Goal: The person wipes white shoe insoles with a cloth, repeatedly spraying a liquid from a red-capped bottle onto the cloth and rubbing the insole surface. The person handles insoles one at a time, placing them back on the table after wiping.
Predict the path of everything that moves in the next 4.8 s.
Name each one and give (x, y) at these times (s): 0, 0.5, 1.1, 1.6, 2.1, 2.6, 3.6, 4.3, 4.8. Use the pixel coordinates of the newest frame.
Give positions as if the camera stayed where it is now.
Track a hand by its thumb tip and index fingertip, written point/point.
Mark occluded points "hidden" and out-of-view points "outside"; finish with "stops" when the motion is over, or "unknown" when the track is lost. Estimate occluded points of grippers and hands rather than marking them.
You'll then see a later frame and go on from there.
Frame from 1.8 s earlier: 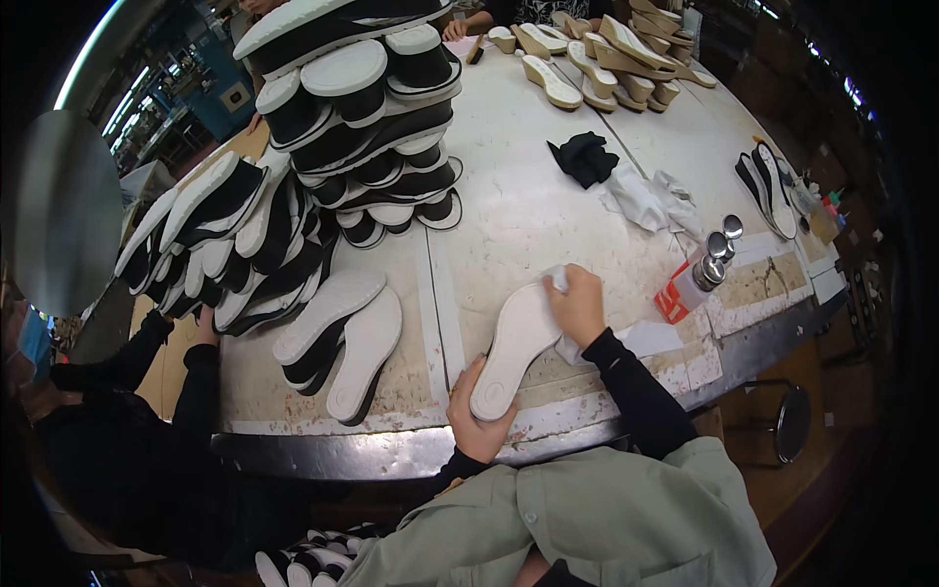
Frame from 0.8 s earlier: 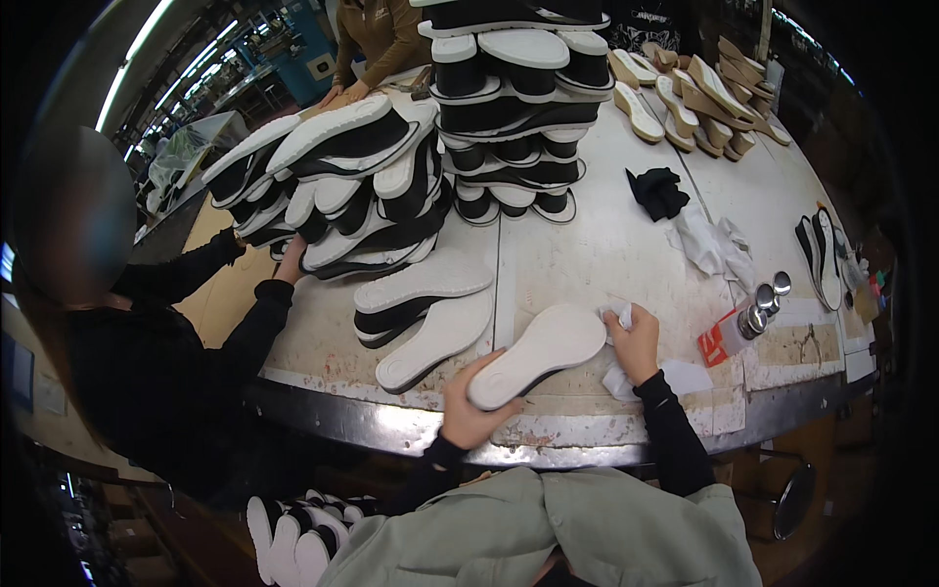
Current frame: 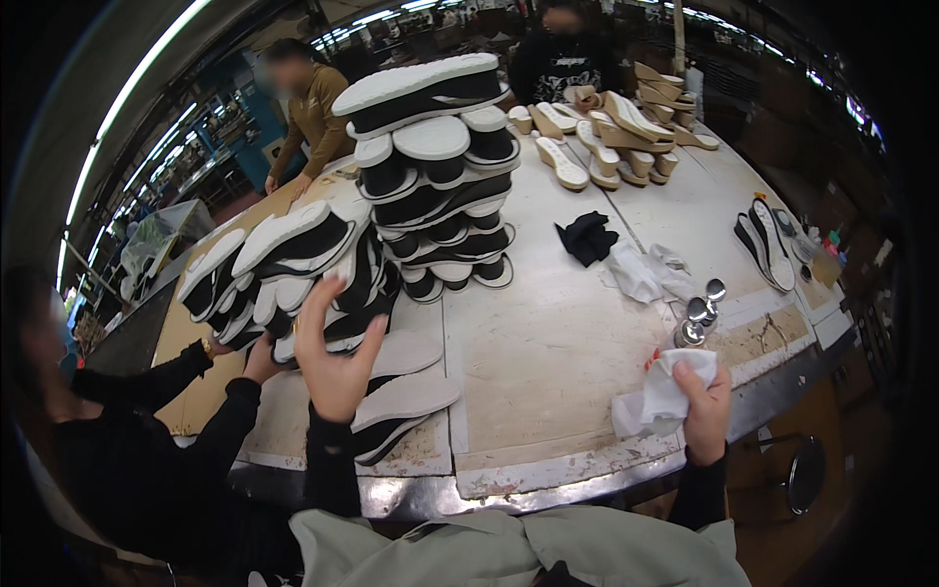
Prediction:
white wiping cloth: (668, 387) (732, 384) (691, 329) (689, 331) (716, 330) (588, 418) (484, 446) (491, 459) (554, 421)
white and black wedge sole: (418, 88) (399, 90) (535, 211) (536, 319) (547, 327) (533, 419) (546, 411) (536, 412) (524, 421)
white and black wedge sole: (430, 110) (415, 112) (563, 236) (562, 295) (525, 309) stops
left hand: (375, 322)/(341, 284) (363, 123)/(324, 89) (459, 256)/(431, 187) (486, 344)/(486, 294) (582, 379)/(624, 361) (506, 479)/(475, 414) (518, 463)/(496, 423) (509, 460)/(489, 422) (516, 463)/(492, 436)
right hand: (679, 361)/(669, 360) (743, 370)/(736, 366) (685, 335)/(694, 335) (681, 338)/(688, 334) (709, 327)/(715, 327) (567, 425)/(575, 421) (488, 448)/(478, 440) (493, 464)/(492, 454) (544, 419)/(551, 418)

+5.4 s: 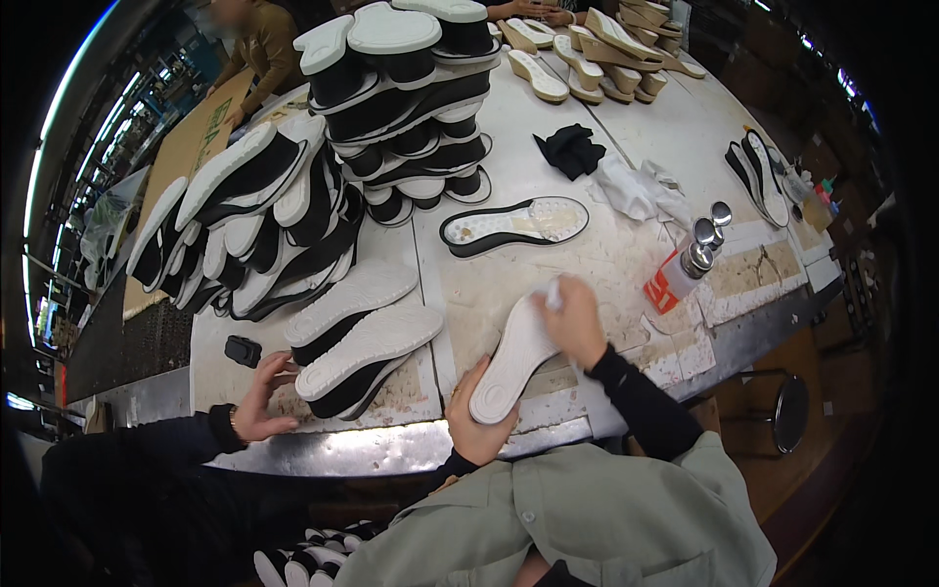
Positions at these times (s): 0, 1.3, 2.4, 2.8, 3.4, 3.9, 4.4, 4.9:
white wiping cloth: (553, 296) (567, 289) (699, 261) (627, 307) (492, 360) (514, 350) (518, 379) (526, 340)
white and black wedge sole: (516, 352) (484, 355) (397, 345) stops
white and black wedge sole: (515, 226) (515, 226) (539, 282) (532, 316) (535, 309) (534, 310) (529, 313) (516, 338)
left hand: (514, 406)/(487, 360) (470, 407)/(442, 362) (506, 278)/(508, 283) (511, 394)/(474, 343) (513, 372)/(494, 325) (515, 371)/(490, 323) (512, 375)/(489, 327) (505, 405)/(491, 346)
right hand: (534, 299)/(552, 302) (552, 289)/(567, 294) (691, 258)/(702, 257) (604, 304)/(614, 304) (493, 362)/(486, 351) (511, 353)/(508, 343) (512, 378)/(509, 372) (517, 343)/(530, 339)

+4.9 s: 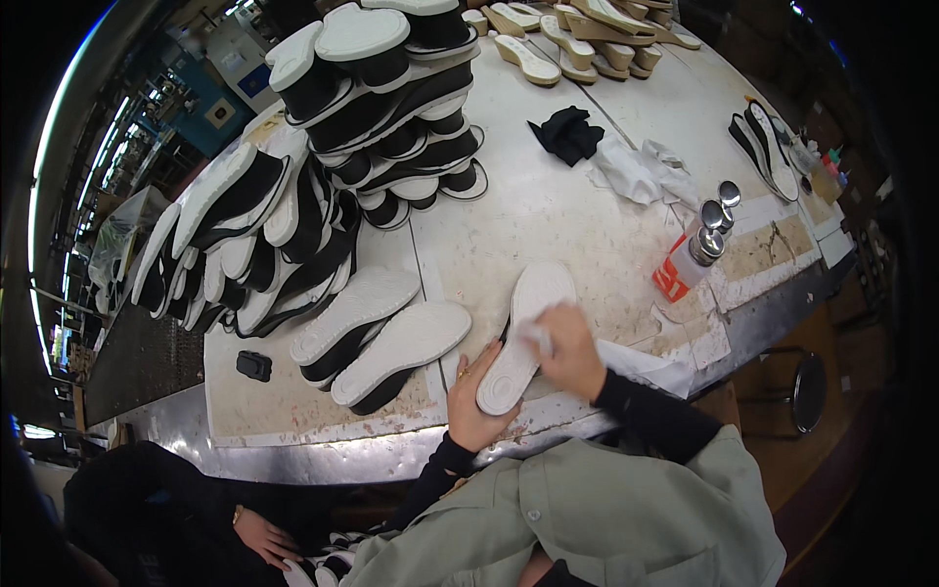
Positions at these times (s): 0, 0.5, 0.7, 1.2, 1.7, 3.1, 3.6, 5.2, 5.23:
white wiping cloth: (534, 338) (557, 258) (519, 336) (551, 354) (542, 339) (729, 273) (760, 299) (587, 323) (572, 326)
white and black wedge sole: (524, 336) (528, 331) (528, 333) (529, 335) (524, 335) (311, 372) stops
white and black wedge sole: (293, 57) (293, 57) (293, 57) (293, 57) (293, 57) (293, 57) (299, 50) (554, 323) (560, 327)
white and black wedge sole: (311, 100) (311, 100) (311, 100) (311, 100) (311, 100) (311, 100) (329, 92) (461, 254) (461, 254)
left hand: (517, 403)/(500, 345) (516, 402)/(500, 343) (517, 402)/(500, 345) (517, 399)/(498, 344) (521, 397)/(497, 341) (289, 370)/(218, 344) (341, 121)/(329, 42) (545, 374)/(520, 332) (546, 376)/(521, 334)
right hand: (525, 341)/(538, 336) (540, 269)/(553, 267) (512, 321)/(531, 321) (536, 357)/(547, 352) (527, 340)/(543, 336) (725, 252)/(723, 249) (759, 279)/(757, 276) (583, 317)/(591, 309) (568, 324)/(575, 315)

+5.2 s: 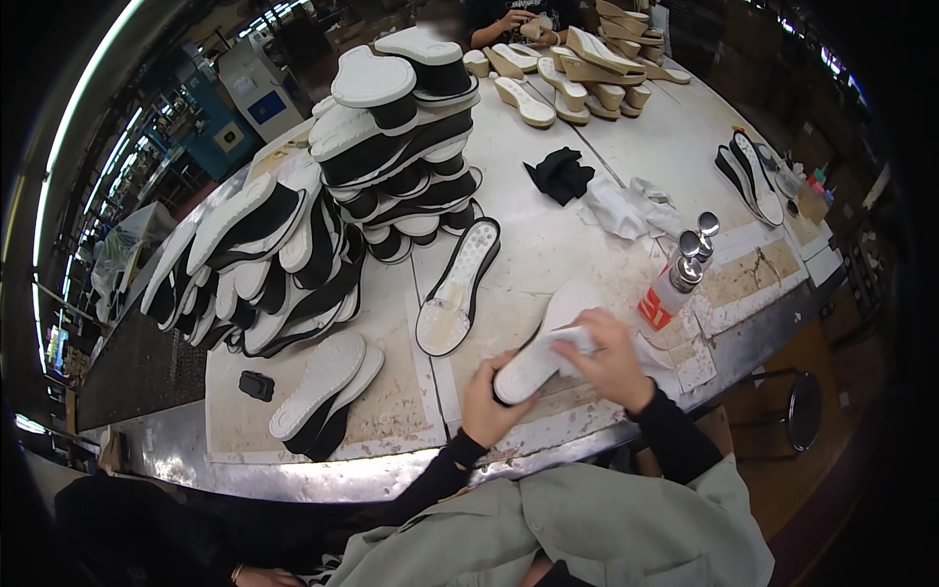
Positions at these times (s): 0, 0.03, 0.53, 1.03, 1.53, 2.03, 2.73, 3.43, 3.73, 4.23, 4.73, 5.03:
white wiping cloth: (572, 345) (558, 348) (507, 404) (515, 396) (535, 374) (562, 291) (562, 373) (718, 270) (691, 265) (696, 268) (500, 347) (488, 366)
white and black wedge sole: (543, 346) (548, 350) (547, 339) (546, 340) (531, 358) (532, 358) (531, 361) (337, 377) (336, 390) stops
white and black wedge sole: (458, 286) (458, 286) (458, 286) (458, 286) (458, 286) (458, 286) (458, 286) (458, 286) (462, 280) (483, 230) (524, 348) (526, 347)
left hand: (535, 395)/(511, 356) (536, 397)/(512, 358) (533, 398)/(517, 352) (531, 404)/(513, 354) (522, 417)/(501, 378) (520, 417)/(499, 376) (519, 416)/(499, 377) (338, 406)/(307, 380) (461, 285)/(431, 243) (501, 252)/(455, 185) (512, 396)/(478, 359) (509, 396)/(483, 361)
right hand: (568, 339)/(576, 332) (555, 346)/(562, 338) (518, 397)/(509, 391) (521, 400)/(522, 387) (533, 366)/(542, 361) (548, 298)/(559, 300) (556, 363)/(567, 358) (706, 262)/(709, 259) (681, 268)/(693, 268) (690, 269)/(699, 264) (494, 359)/(495, 346) (478, 384)/(473, 375)

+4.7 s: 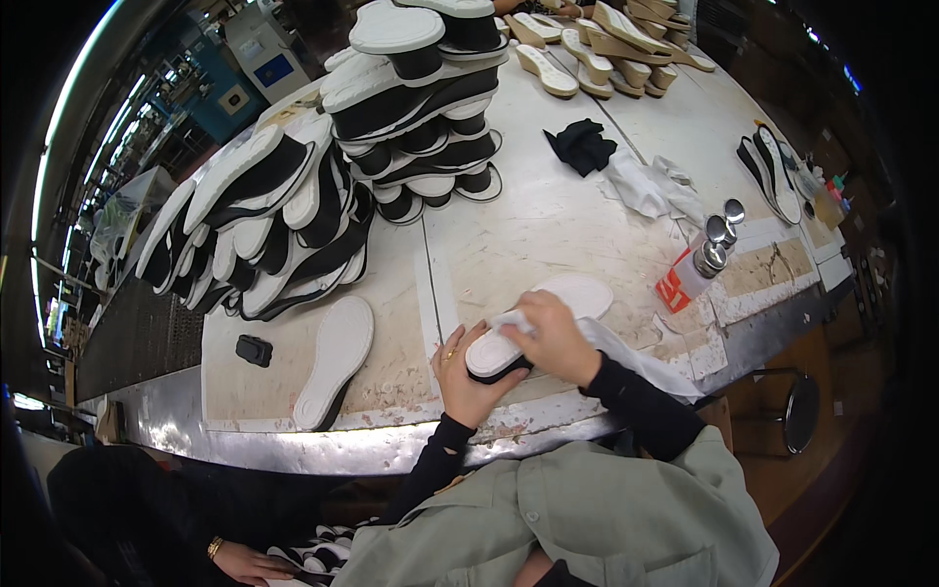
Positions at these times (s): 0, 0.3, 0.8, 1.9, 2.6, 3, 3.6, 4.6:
white wiping cloth: (512, 323) (499, 343) (484, 391) (534, 303) (543, 341) (555, 319) (580, 281) (742, 264)
white and black wedge sole: (536, 326) (538, 324) (538, 328) (518, 335) (521, 333) (521, 331) (322, 363) hidden
white and black wedge sole: (396, 29) (396, 29) (396, 29) (396, 29) (396, 29) (396, 29) (396, 29) (371, 28)
white and black wedge sole: (417, 68) (417, 68) (417, 68) (417, 68) (417, 68) (417, 68) (417, 68) (399, 55)
left hand: (520, 375)/(487, 334) (517, 374)/(492, 336) (510, 376)/(495, 341) (512, 387)/(486, 347) (512, 386)/(483, 348) (511, 384)/(483, 347) (331, 405)/(292, 381) (397, 50)/(356, 32)
right hand: (505, 335)/(506, 322) (488, 362)/(483, 352) (483, 384)/(474, 377) (519, 311)/(536, 310) (547, 320)/(565, 326) (549, 312)/(562, 311) (567, 261)/(568, 268) (733, 255)/(737, 247)

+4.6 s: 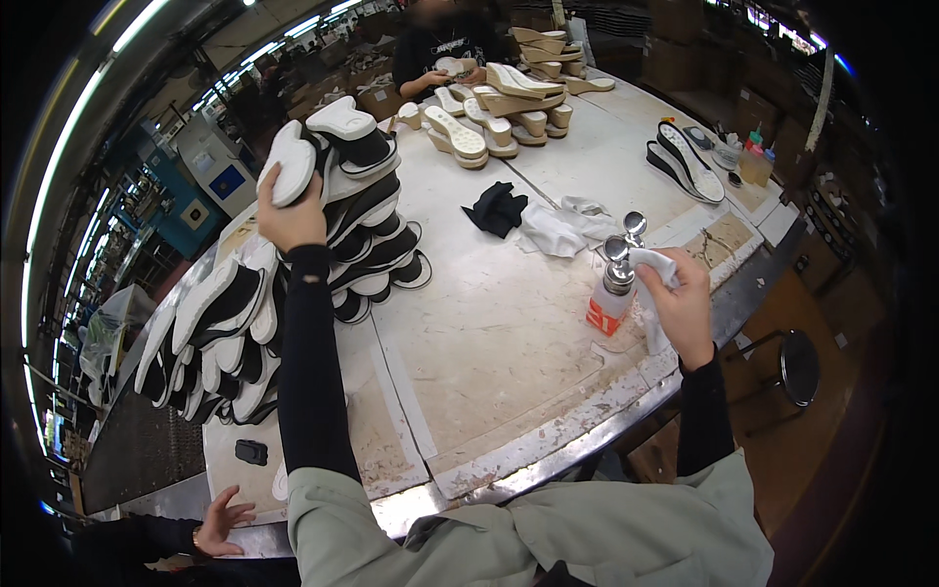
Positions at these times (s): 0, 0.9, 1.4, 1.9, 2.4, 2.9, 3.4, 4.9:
white wiping cloth: (654, 270) (626, 271) (611, 315) (480, 424) (476, 410) (510, 396) (509, 340) (480, 348)
white and black wedge sole: (291, 163) (405, 354) (505, 350) (501, 363) (499, 364) (495, 372) (484, 390) (478, 395)
white and black wedge sole: (317, 182) (429, 328) (402, 358) stops
left hand: (316, 176)/(281, 166) (427, 366)/(396, 310) (473, 436)/(520, 408) (502, 426)/(473, 383) (500, 425)/(473, 384) (498, 426)/(467, 388) (488, 442)/(460, 404) (488, 440)/(459, 403)
right hand: (643, 266)/(646, 257) (625, 272)/(628, 264) (599, 309)/(601, 305) (480, 424)/(471, 414) (488, 418)/(476, 409) (510, 403)/(502, 391) (498, 357)/(508, 355) (487, 354)/(484, 344)

